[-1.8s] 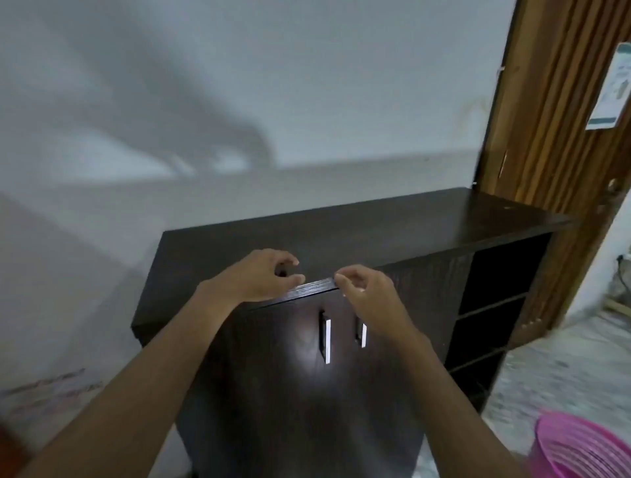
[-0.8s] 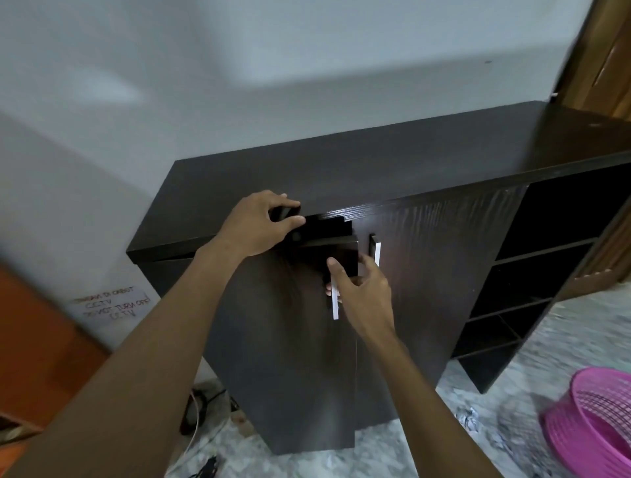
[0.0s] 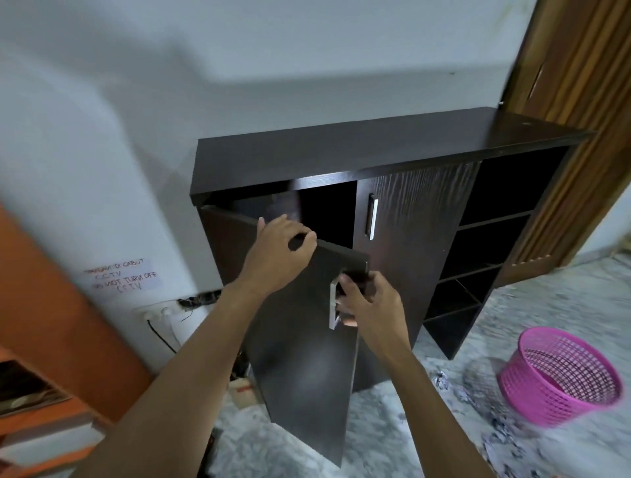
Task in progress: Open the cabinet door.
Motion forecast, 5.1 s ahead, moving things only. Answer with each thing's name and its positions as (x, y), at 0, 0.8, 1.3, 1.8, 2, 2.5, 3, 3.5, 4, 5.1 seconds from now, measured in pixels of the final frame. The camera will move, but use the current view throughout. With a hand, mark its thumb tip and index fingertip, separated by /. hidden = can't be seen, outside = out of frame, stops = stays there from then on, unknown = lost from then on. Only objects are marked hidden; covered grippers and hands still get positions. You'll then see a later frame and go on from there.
dark wooden cabinet door: (294, 335) (176, 466) (263, 223) stops
dark wooden cabinet door: (404, 271) (404, 271) (404, 271) (404, 271) (395, 276) (398, 277) (414, 284) (451, 310) (476, 307) (440, 292)
left hand: (310, 231)/(313, 230) (189, 292)/(193, 268) (252, 224)/(247, 211) (360, 171)/(359, 160) (357, 167)/(357, 160) (358, 167)/(358, 163) (358, 166)/(357, 162) (435, 185)/(428, 173) (577, 219)/(579, 208) (587, 314)/(586, 302)
right hand: (342, 277)/(346, 278) (138, 398)/(187, 312) (306, 273)/(308, 259) (379, 207)/(385, 198) (376, 200)/(375, 205) (379, 197)/(378, 204) (392, 220)/(422, 210) (491, 252)/(513, 238) (596, 256)/(621, 237) (628, 361)/outside

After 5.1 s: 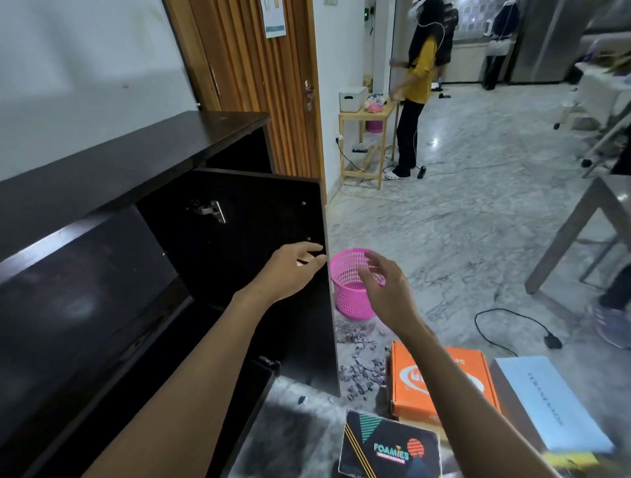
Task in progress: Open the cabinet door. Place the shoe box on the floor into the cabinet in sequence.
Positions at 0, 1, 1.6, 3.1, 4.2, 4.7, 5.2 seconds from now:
black Foamies shoe box: (390, 450) (390, 450) (388, 460) (257, 459) outside (185, 467) (179, 463)
left hand: (325, 255)/(323, 244) (392, 471)/(384, 461) (356, 450)/(347, 434) (219, 477)/(214, 476) outside outside outside
right hand: (362, 268)/(363, 255) (450, 469)/(447, 461) (410, 461)/(428, 439) (275, 438)/(283, 407) (225, 449)/(234, 426) (204, 446)/(208, 428) (202, 448)/(203, 426)

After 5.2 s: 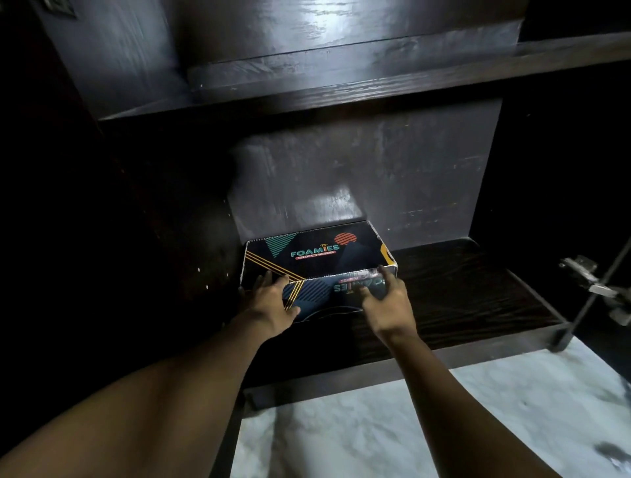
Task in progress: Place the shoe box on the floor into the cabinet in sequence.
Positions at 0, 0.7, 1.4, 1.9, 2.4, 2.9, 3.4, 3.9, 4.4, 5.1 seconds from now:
black Foamies shoe box: (317, 271) (315, 307) stops
tan cardboard shoe box with diamond logo: outside outside hidden hidden hidden outside (398, 260) (323, 255) (301, 237) (302, 220)
left hand: (296, 305)/(287, 276) (511, 335)/(492, 300) unknown
right hand: (358, 289)/(380, 267) outside unknown

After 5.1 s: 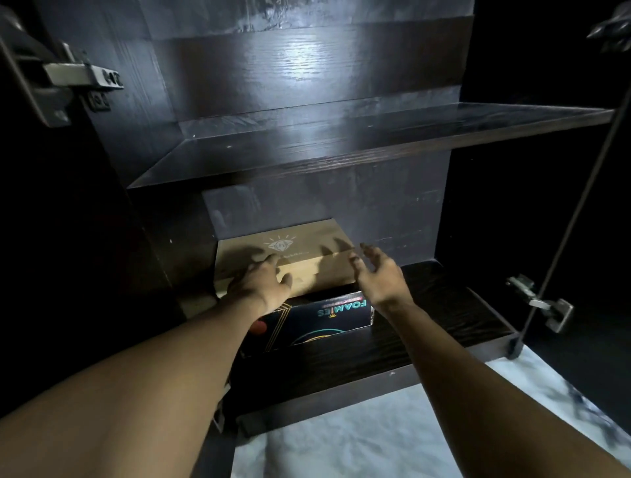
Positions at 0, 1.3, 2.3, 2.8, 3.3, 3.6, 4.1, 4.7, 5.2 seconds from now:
tan cardboard shoe box with diamond logo: (286, 261) hidden hidden (284, 289) stops
dark Onitsuka Tiger shoe box: hidden hidden hidden outside (481, 297) (348, 249) (300, 234) (285, 229) (276, 230)
left hand: (289, 271)/(277, 251) outside outside outside (395, 283)/(334, 253) (297, 244)/(248, 245) (283, 256)/(260, 236) (290, 258)/(264, 212) (339, 241)/(322, 215)

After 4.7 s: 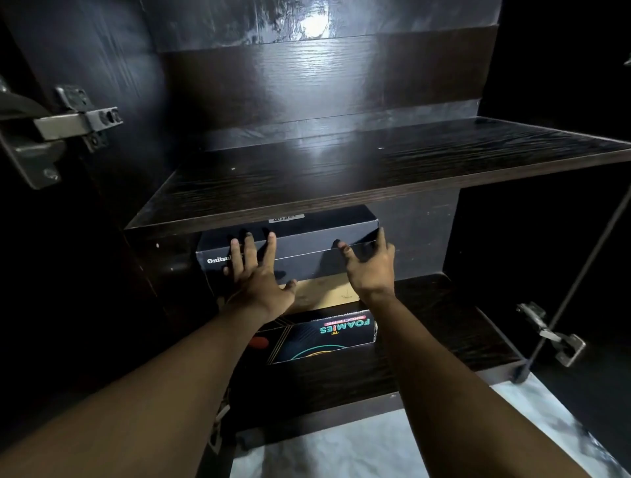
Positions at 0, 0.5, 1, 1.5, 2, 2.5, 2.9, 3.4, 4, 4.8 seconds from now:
red GoWalk shoe box: hidden hidden hidden hidden hidden hidden hidden outside (514, 382) (473, 332)
left hand: (294, 277)/(269, 229) (344, 267)/(329, 237) outside unknown
right hand: (338, 245)/(374, 228) (409, 258)/(423, 243) outside unknown

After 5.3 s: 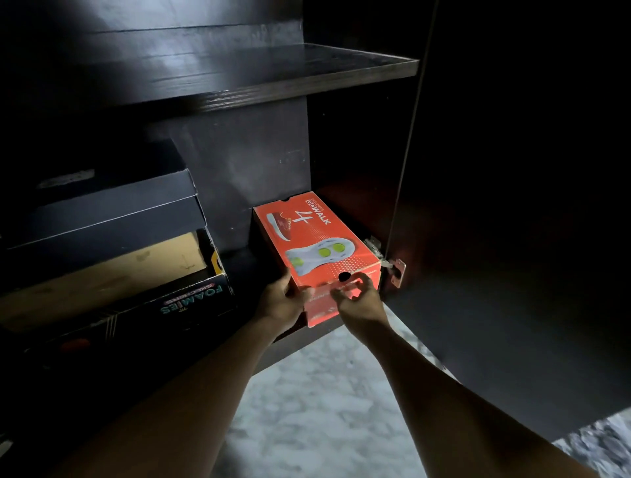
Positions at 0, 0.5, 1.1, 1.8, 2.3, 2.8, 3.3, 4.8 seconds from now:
red GoWalk shoe box: (317, 251) (311, 249) (336, 255) stops
left hand: (313, 290)/(302, 271) (308, 279)/(293, 265) (533, 402)/(515, 377) unknown
right hand: (328, 291)/(344, 281) (338, 279)/(354, 264) (613, 473)/outside unknown

